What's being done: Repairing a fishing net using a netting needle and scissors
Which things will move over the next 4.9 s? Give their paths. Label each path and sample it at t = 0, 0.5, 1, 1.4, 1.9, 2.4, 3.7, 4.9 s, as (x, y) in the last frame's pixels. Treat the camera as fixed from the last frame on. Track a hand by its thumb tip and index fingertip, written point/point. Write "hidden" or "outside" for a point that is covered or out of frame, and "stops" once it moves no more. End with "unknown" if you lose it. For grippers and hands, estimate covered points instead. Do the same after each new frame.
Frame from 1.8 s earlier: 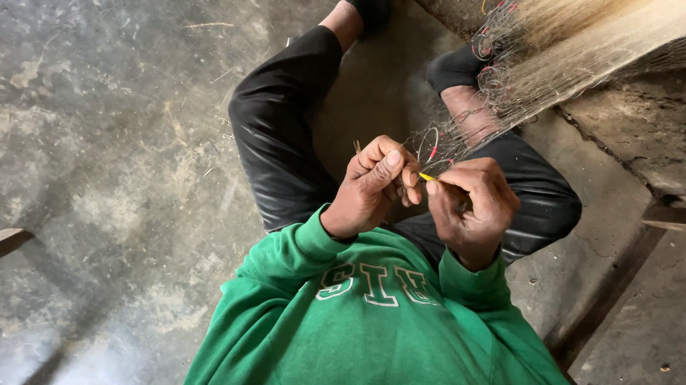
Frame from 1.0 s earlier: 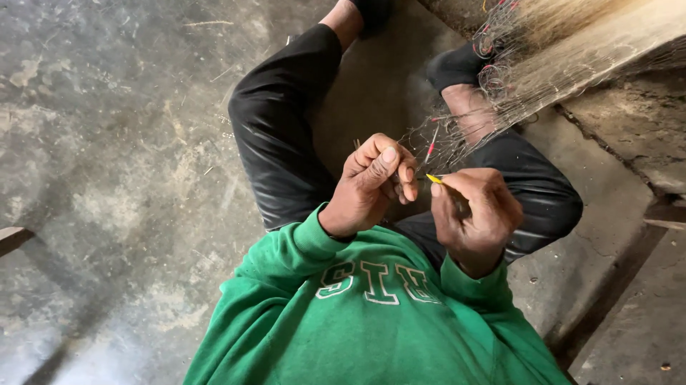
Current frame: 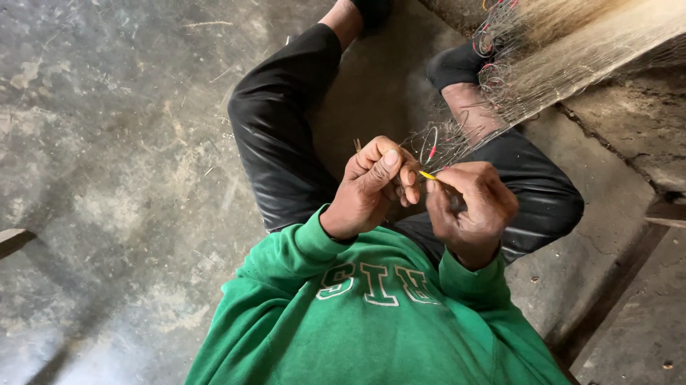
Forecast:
yellow netting needle: (431, 178) (431, 179) (411, 184) (388, 255) (344, 299) (360, 304) (457, 176) (440, 159)
beige fishing net: (563, 57) (564, 55) (570, 55) (579, 55) (578, 50) (572, 55) (570, 40) (558, 45)
left hand: (395, 153)/(403, 168) (394, 152)/(402, 169) (404, 157)/(408, 171) (394, 150)/(393, 157) (386, 167)/(381, 140) (395, 183)/(384, 160) (407, 185)/(393, 168) (398, 181)/(388, 152)
right hand: (431, 175)/(437, 178) (429, 180)/(434, 179) (411, 184)/(412, 172) (385, 290)/(377, 288) (347, 306)/(337, 305) (357, 312)/(346, 309) (432, 175)/(433, 180) (433, 157)/(436, 161)

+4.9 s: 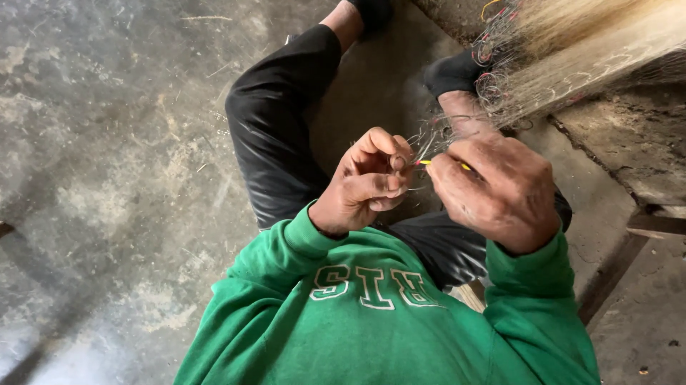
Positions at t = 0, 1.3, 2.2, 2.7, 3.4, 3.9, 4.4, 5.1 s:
yellow netting needle: (445, 165) (436, 212) (456, 231) (420, 214) (405, 216) (386, 219) (411, 230) (415, 229)
left hand: (402, 184)/(393, 156) (400, 190)/(391, 161) (394, 160)/(397, 140) (394, 163)/(397, 145) (406, 175)/(409, 155) (406, 181)/(406, 163) (436, 160)/(410, 148) (438, 146)/(405, 143)
right hand: (438, 162)/(441, 166) (437, 209)/(434, 198) (438, 238)/(440, 206) (403, 219)/(396, 187) (390, 208)/(386, 184) (382, 210)/(370, 196) (404, 218)/(391, 205) (406, 213)/(392, 202)

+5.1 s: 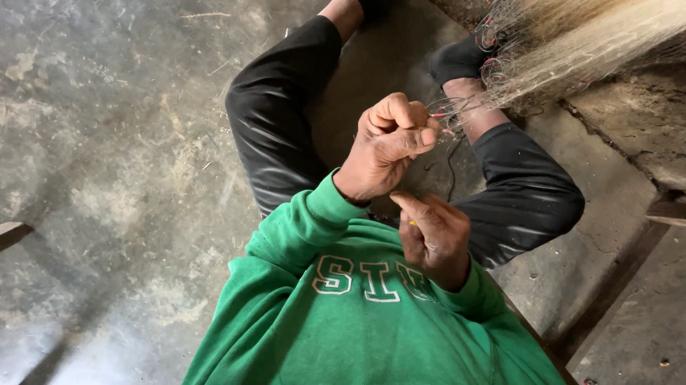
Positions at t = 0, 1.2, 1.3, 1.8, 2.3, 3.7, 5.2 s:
yellow netting needle: (413, 224) (398, 222) (413, 199) (407, 182) (403, 186) (394, 217) (448, 226)
beige fishing net: (566, 50) (552, 50) (551, 49) (542, 50) (569, 50) (595, 47) (585, 56)
left hand: (435, 137)/(401, 135) (394, 187)/(380, 154) (393, 190)/(378, 158) (401, 213)/(384, 182) (403, 166)/(395, 179) (371, 144)/(372, 137) (376, 162)/(378, 149)
right hand: (403, 208)/(389, 196) (396, 228)/(373, 201) (410, 205)/(397, 185) (398, 183)/(410, 180) (397, 185)/(410, 177) (376, 223)/(367, 206) (426, 224)/(419, 208)

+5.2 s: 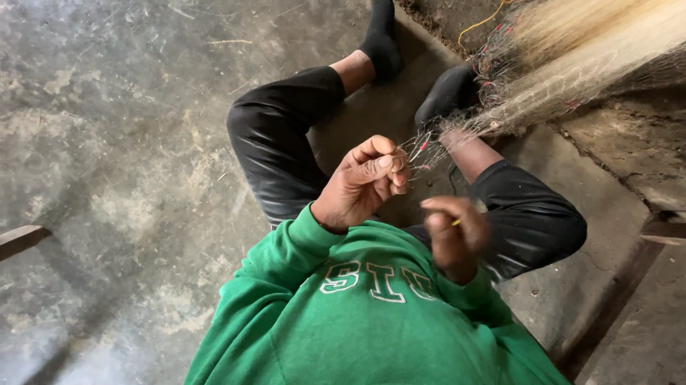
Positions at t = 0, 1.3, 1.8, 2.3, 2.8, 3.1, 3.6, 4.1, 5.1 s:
yellow netting needle: (456, 222) (417, 184) (416, 191) (415, 192) (417, 192) (399, 186) hidden hidden (446, 235)
beige fishing net: (570, 70) (559, 66) (550, 65) (554, 66) (557, 67) (559, 66) (564, 70) (563, 71) (565, 75)
left hand: (391, 162)/(393, 150) (374, 187)/(373, 180) (381, 213)/(374, 200) (382, 221)/(377, 199) (385, 222)/(379, 198) (378, 169)/(388, 184) (388, 156)/(395, 169) (384, 163)/(393, 156) (385, 154)/(390, 147)
right hand: (435, 220)/(428, 207) (416, 185)/(420, 175) (400, 182)/(410, 183) (398, 183)/(410, 184) (399, 179)/(411, 183) (395, 189)/(404, 186) (393, 179)/(392, 172) (393, 265)/(401, 288) (428, 247)/(417, 239)

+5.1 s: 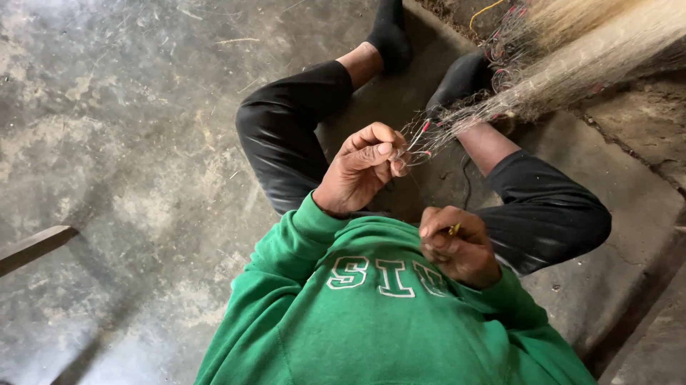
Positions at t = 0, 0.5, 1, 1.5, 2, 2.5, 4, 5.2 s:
yellow netting needle: (453, 229) (455, 173) (458, 191) (460, 199) hidden hidden (463, 206) (464, 201)
beige fishing net: (579, 56) (578, 60) (568, 61) (571, 64) (566, 63) (565, 63) (568, 77) (543, 66)
left hand: (388, 148)/(393, 140) (410, 165)/(409, 147) (403, 167)/(396, 153) (405, 166)/(399, 151) (401, 154)/(389, 149) (416, 164)/(405, 144) (441, 175)/(433, 163) (388, 167)/(387, 151)
right hand: (434, 242)/(424, 234) (437, 182)/(429, 178) (439, 195)/(436, 197) (431, 197)/(430, 197) (440, 174)/(428, 187) (436, 178)/(423, 179) (427, 186)/(426, 184) (427, 180)/(429, 179)

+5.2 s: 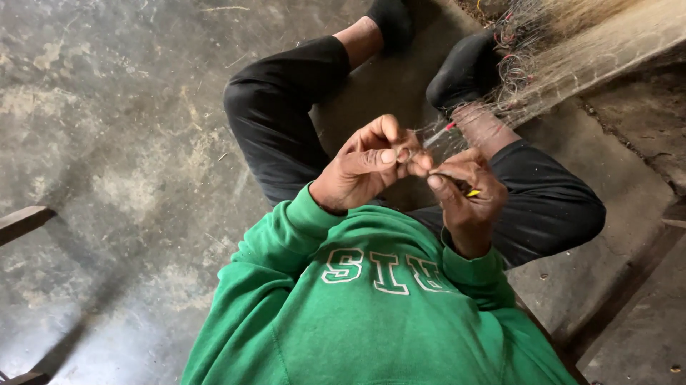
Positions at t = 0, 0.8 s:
yellow netting needle: (472, 194) (467, 211)
left hand: (396, 157)/(396, 139) (369, 140)/(378, 121)
right hand: (434, 171)/(435, 169) (438, 182)/(448, 183)

